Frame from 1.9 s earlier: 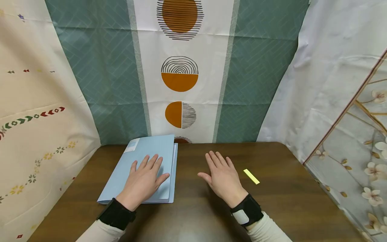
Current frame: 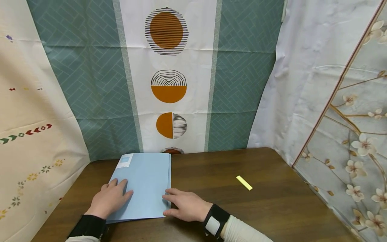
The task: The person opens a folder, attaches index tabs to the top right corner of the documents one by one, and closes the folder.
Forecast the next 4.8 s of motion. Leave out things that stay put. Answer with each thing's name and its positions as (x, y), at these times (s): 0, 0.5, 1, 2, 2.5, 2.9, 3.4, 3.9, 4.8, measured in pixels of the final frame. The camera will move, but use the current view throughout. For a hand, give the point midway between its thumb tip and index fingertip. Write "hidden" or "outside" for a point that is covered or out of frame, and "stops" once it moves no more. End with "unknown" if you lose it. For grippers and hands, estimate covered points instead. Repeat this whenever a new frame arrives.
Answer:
light blue document folder: (144, 184) (152, 184) (165, 185) (180, 185) stops
left hand: (126, 189) (137, 191) (153, 193) (168, 193) (176, 201) (183, 213) (187, 216) (188, 216) (181, 214)
right hand: (161, 207) (173, 210) (189, 208) (206, 203) (207, 203) (207, 202) (208, 202) (207, 201) (210, 194)

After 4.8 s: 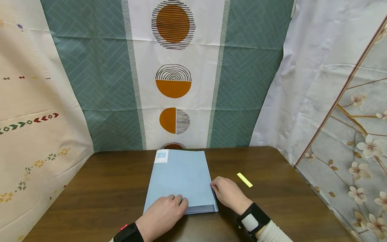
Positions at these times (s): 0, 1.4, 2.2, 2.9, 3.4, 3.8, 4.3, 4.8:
light blue document folder: (181, 180) (157, 174) (154, 176) (154, 176) (153, 180) (154, 186) stops
left hand: (180, 207) (122, 196) (119, 195) (139, 188) (140, 205) (142, 214) (143, 216) (142, 213)
right hand: (210, 189) (206, 200) (206, 200) (205, 200) (208, 202) stops

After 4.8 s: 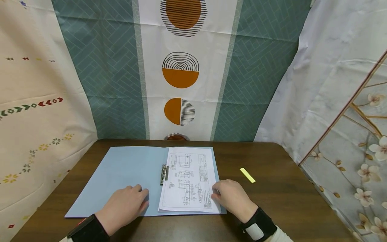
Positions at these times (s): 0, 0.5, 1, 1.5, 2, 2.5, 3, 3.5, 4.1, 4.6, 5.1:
left hand: (144, 202) (164, 179) (168, 182) stops
right hand: (211, 196) (212, 196) (212, 195) (213, 194) (213, 195) (215, 191) (230, 180) (242, 180) (246, 181) (247, 178) (248, 178)

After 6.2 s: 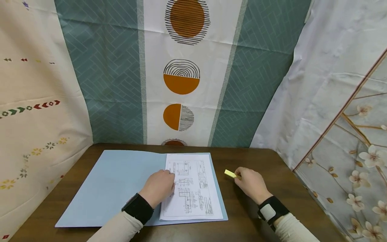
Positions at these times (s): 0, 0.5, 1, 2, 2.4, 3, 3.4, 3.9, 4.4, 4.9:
yellow index tab pad: (231, 174) (209, 172) (197, 175) (193, 176) (193, 177) (194, 178) stops
left hand: (171, 184) (191, 175) (192, 178) (187, 180) (188, 181) stops
right hand: (234, 178) (212, 176) (199, 179) (195, 180) (196, 180) (197, 178) stops

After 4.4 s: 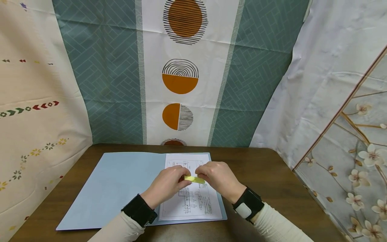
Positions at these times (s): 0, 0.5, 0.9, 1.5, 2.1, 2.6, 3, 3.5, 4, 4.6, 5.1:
yellow index tab pad: (194, 179) (194, 180) (194, 181) (195, 183) (191, 184) (192, 199) (196, 219) (195, 234) stops
left hand: (188, 182) (188, 183) (189, 184) (189, 185) (185, 187) (186, 203) (189, 223) (187, 238) (184, 238) (185, 238) (184, 207)
right hand: (196, 177) (196, 176) (195, 175) (195, 175) (197, 172) (200, 173) (200, 174) (200, 175) (201, 175) (203, 173) (205, 171)

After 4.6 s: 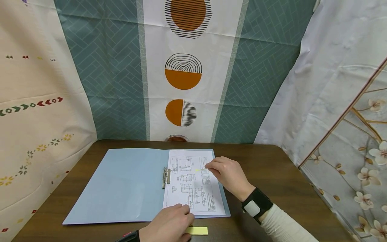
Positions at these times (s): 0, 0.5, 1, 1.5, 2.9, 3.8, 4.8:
single yellow index tab: (200, 169) (202, 168) (204, 161) (205, 154) (208, 154) stops
left hand: (188, 233) (187, 203) (181, 185) (179, 187) (174, 187) stops
right hand: (206, 170) (208, 168) (210, 162) (211, 155) (213, 151) (214, 152) (214, 155)

